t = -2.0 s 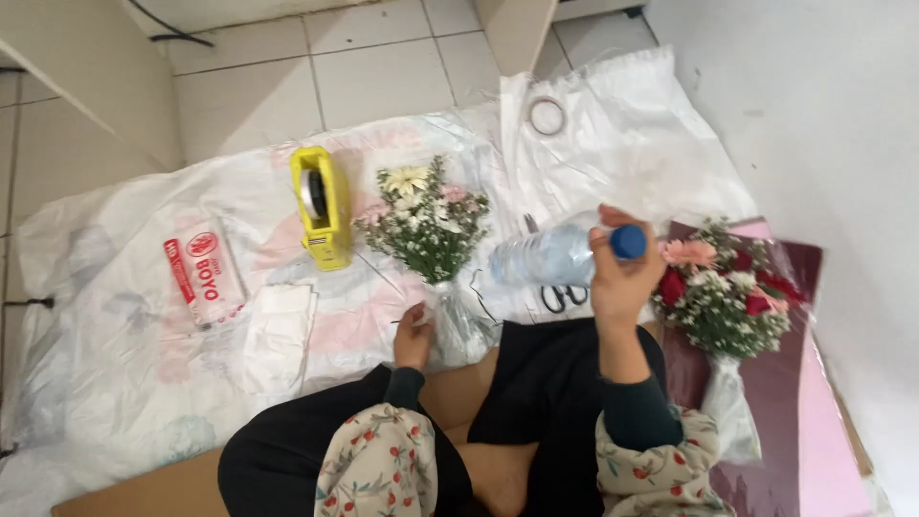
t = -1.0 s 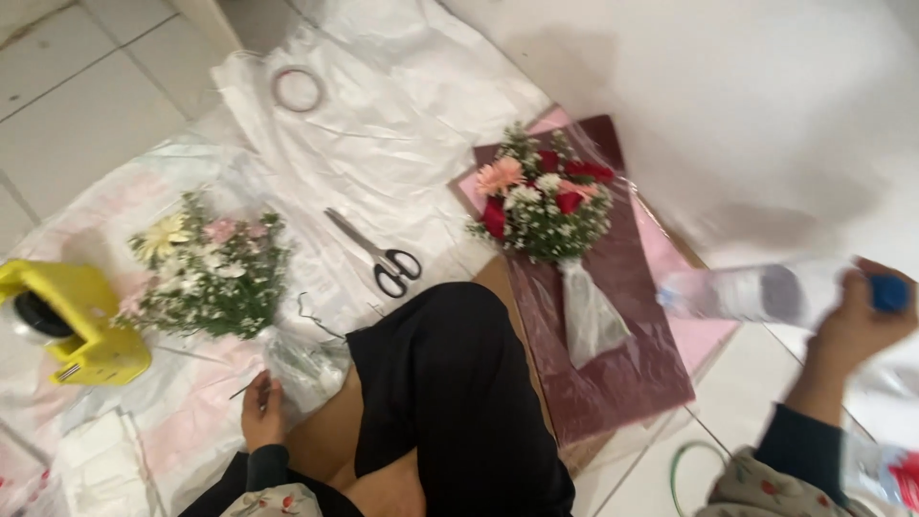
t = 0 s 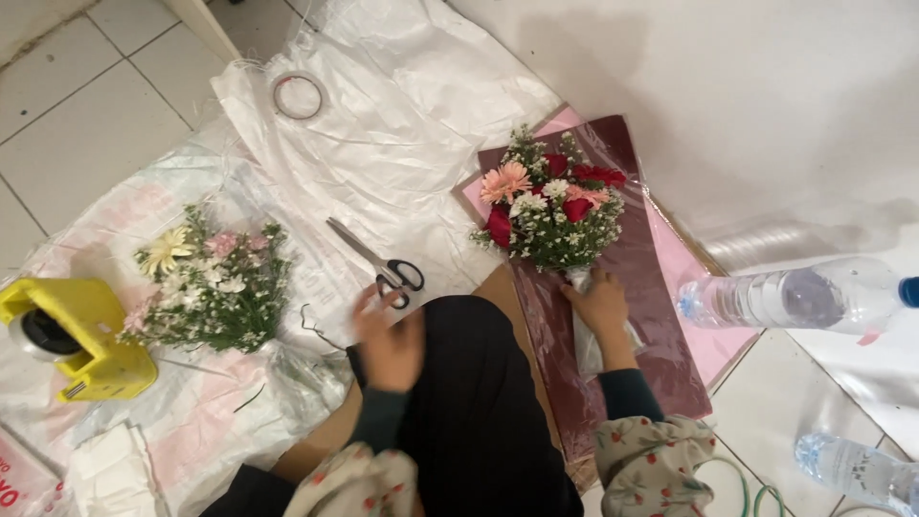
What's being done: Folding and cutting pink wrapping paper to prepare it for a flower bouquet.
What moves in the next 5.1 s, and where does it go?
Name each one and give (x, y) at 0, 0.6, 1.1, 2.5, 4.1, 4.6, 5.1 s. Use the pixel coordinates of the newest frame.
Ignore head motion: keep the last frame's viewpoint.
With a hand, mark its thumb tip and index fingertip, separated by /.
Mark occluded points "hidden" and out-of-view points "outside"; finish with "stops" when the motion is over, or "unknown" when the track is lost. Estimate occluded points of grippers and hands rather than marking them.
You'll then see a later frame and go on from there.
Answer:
red and pink flower bouquet: (554, 218) (554, 205) (485, 198) (500, 218) (494, 222) stops
maroon wrapping paper pack: (629, 290) (629, 290) (606, 279) (563, 299) stops
pink wrapping paper pack in clear plastic: (684, 273) (684, 273) (684, 273) (627, 224) (634, 245) (619, 230) (612, 230)
left hand: (418, 302)/(400, 291) (516, 266)/(491, 259) (515, 258)/(493, 277) (520, 263)/(501, 274) (521, 272)/(510, 276) (531, 265)/(503, 272) (534, 270)/(508, 276)
right hand: (556, 287)/(591, 271) (568, 287)/(589, 289) (622, 258)/(635, 249) (669, 202)/(671, 188) unknown

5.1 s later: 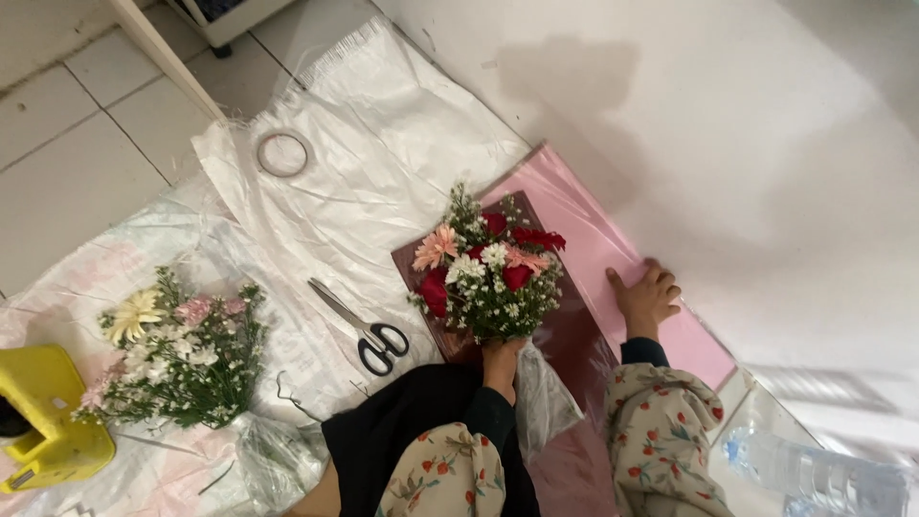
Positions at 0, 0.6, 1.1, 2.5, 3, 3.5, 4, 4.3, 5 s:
red and pink flower bouquet: (488, 281) (490, 284) (495, 289) outside stops
pink wrapping paper pack in clear plastic: (603, 287) (603, 299) (681, 270) outside outside outside outside outside outside
left hand: (529, 331)/(502, 332) (526, 328)/(502, 330) (538, 343)/(501, 330) outside outside outside outside outside outside
right hand: (608, 271)/(649, 264) (622, 279)/(631, 263) (734, 205)/(703, 166) (24, 475)/(41, 383) outside outside outside outside outside

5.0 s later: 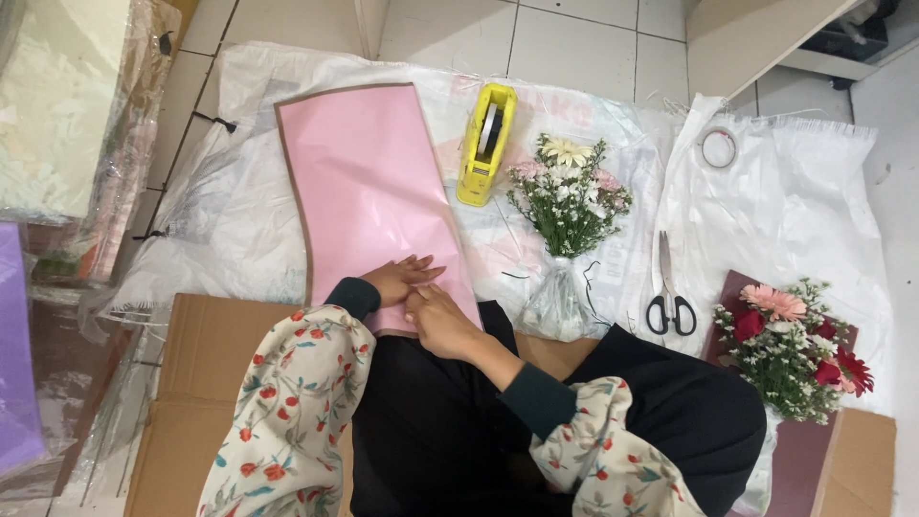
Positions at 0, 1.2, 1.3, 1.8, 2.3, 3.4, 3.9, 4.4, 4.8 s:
pink wrapping paper pack in clear plastic: (370, 205) (384, 221) (381, 222) (380, 224) (383, 224) (375, 210) (360, 210) (352, 145) (347, 196)
left hand: (425, 290)/(445, 272) (438, 290)/(438, 262) (433, 299)/(445, 277) (431, 315)/(441, 303) (439, 314)/(437, 301) (421, 249)/(430, 258) (361, 255)/(361, 225) (316, 237)/(321, 243) (411, 294)/(378, 239)
right hand: (407, 315)/(415, 320) (421, 376)/(419, 336) (394, 368)/(399, 337) (412, 403)/(406, 394) (482, 400)/(486, 394) (442, 335)/(432, 308) (434, 266)/(425, 261) (459, 220)/(452, 222) (412, 295)/(409, 299)

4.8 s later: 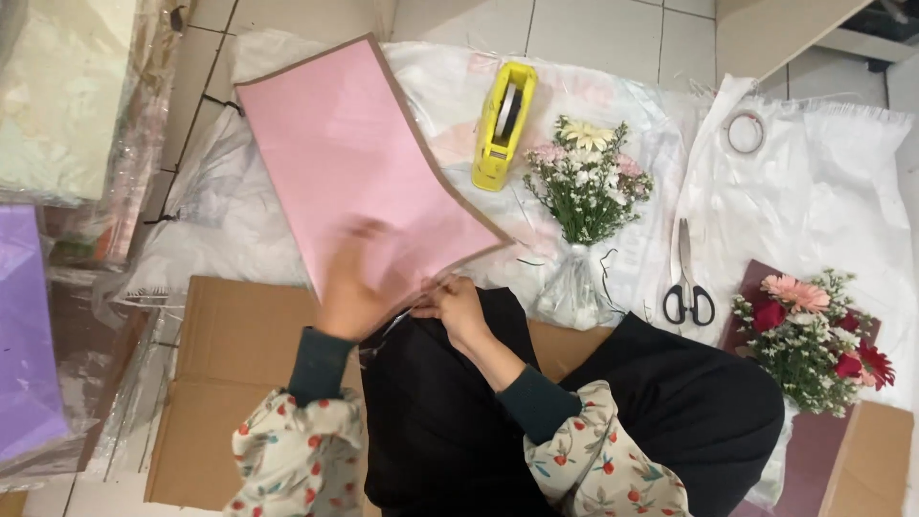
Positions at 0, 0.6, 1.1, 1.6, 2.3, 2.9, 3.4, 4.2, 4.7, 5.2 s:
left hand: (425, 281)/(392, 225) (419, 311)/(401, 291) (411, 289)/(405, 294) (398, 278)/(399, 279) (409, 288)/(406, 282) (404, 285)/(404, 283) (390, 271)/(396, 259) (397, 279)/(398, 279) (388, 278)/(392, 269) (367, 259)/(378, 253)
right hand: (425, 281)/(422, 285) (423, 293)/(420, 293) (431, 292)/(423, 283) (431, 286)/(427, 272) (427, 280)/(421, 290) (425, 280)/(419, 290) (421, 273)/(418, 279) (431, 270)/(427, 282) (425, 257)/(427, 267) (434, 269)/(438, 277)

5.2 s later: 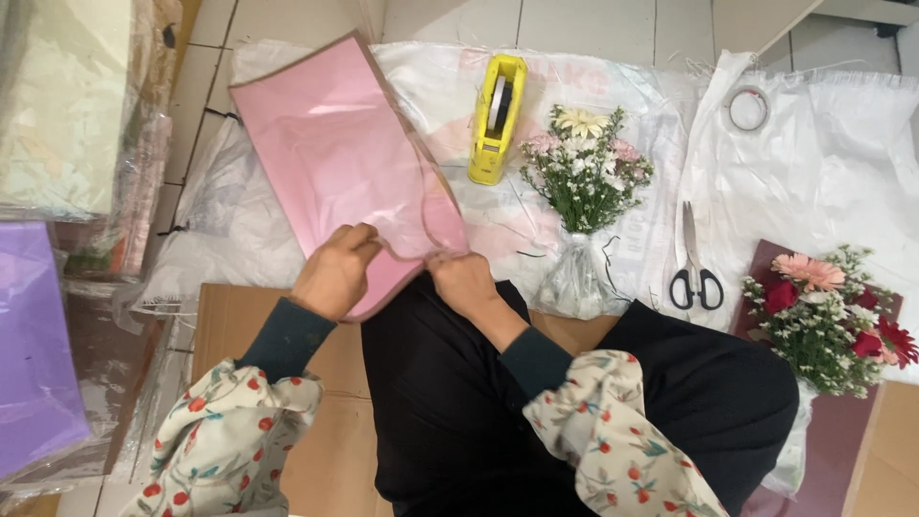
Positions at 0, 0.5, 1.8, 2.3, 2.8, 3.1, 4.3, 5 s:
pink wrapping paper pack in clear plastic: (347, 172) (358, 188) (349, 191) (348, 191) (352, 189) (356, 190) (350, 190) (346, 178)
left hand: (367, 257)/(378, 252) (380, 318)/(379, 314) (412, 310)/(406, 300) (415, 315)/(407, 301) (409, 314)/(407, 295) (390, 297)/(393, 281) (376, 302)/(379, 294) (389, 289)/(387, 279)
right hand: (434, 265)/(439, 273) (409, 312)/(410, 287) (417, 293)/(438, 303) (417, 301)/(439, 305) (429, 299)/(442, 306) (436, 288)/(442, 302) (427, 251)/(429, 252) (411, 293)/(384, 254)

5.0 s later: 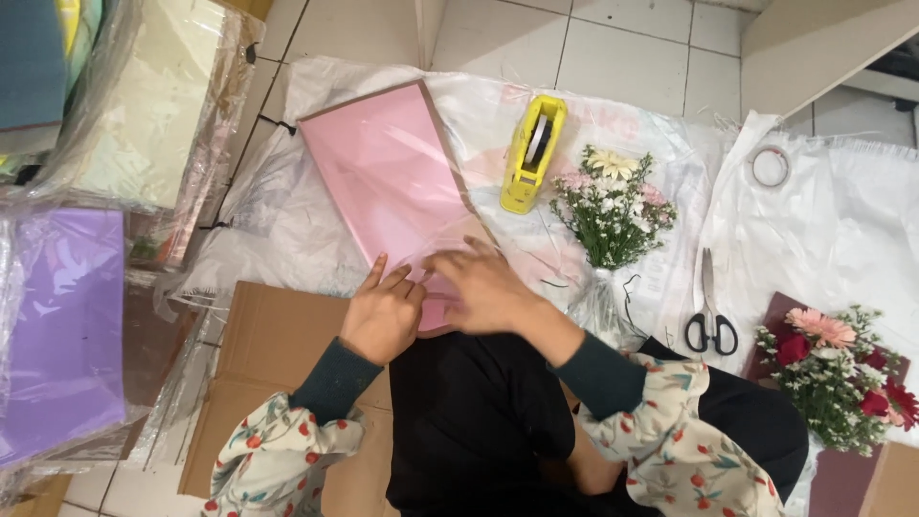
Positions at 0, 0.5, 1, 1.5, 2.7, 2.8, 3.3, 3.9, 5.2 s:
pink wrapping paper pack in clear plastic: (395, 198) (410, 177) (567, 207) (479, 208) (392, 192) (392, 192) (417, 187) (367, 189) (343, 183)
pink wrapping paper sheet: hidden (448, 229) (503, 138) (695, 210) (596, 342) (592, 346) (567, 380) (682, 316) (485, 236)
left hand: (421, 305)/(420, 295) (429, 273)/(434, 220) (421, 237)/(384, 186) (513, 237)/(491, 137) (343, 222)/(323, 201) (362, 212)/(337, 231) (396, 222)/(380, 208) (341, 231)/(311, 223) (360, 277)/(345, 244)
right hand: (443, 311)/(423, 272) (476, 230)/(442, 218) (540, 78)/(511, 93) (847, 122)/(806, 77) (758, 442)/(721, 417) (753, 453)/(707, 433) (532, 408)/(522, 315) (834, 390)/(809, 377) (532, 298)/(550, 255)

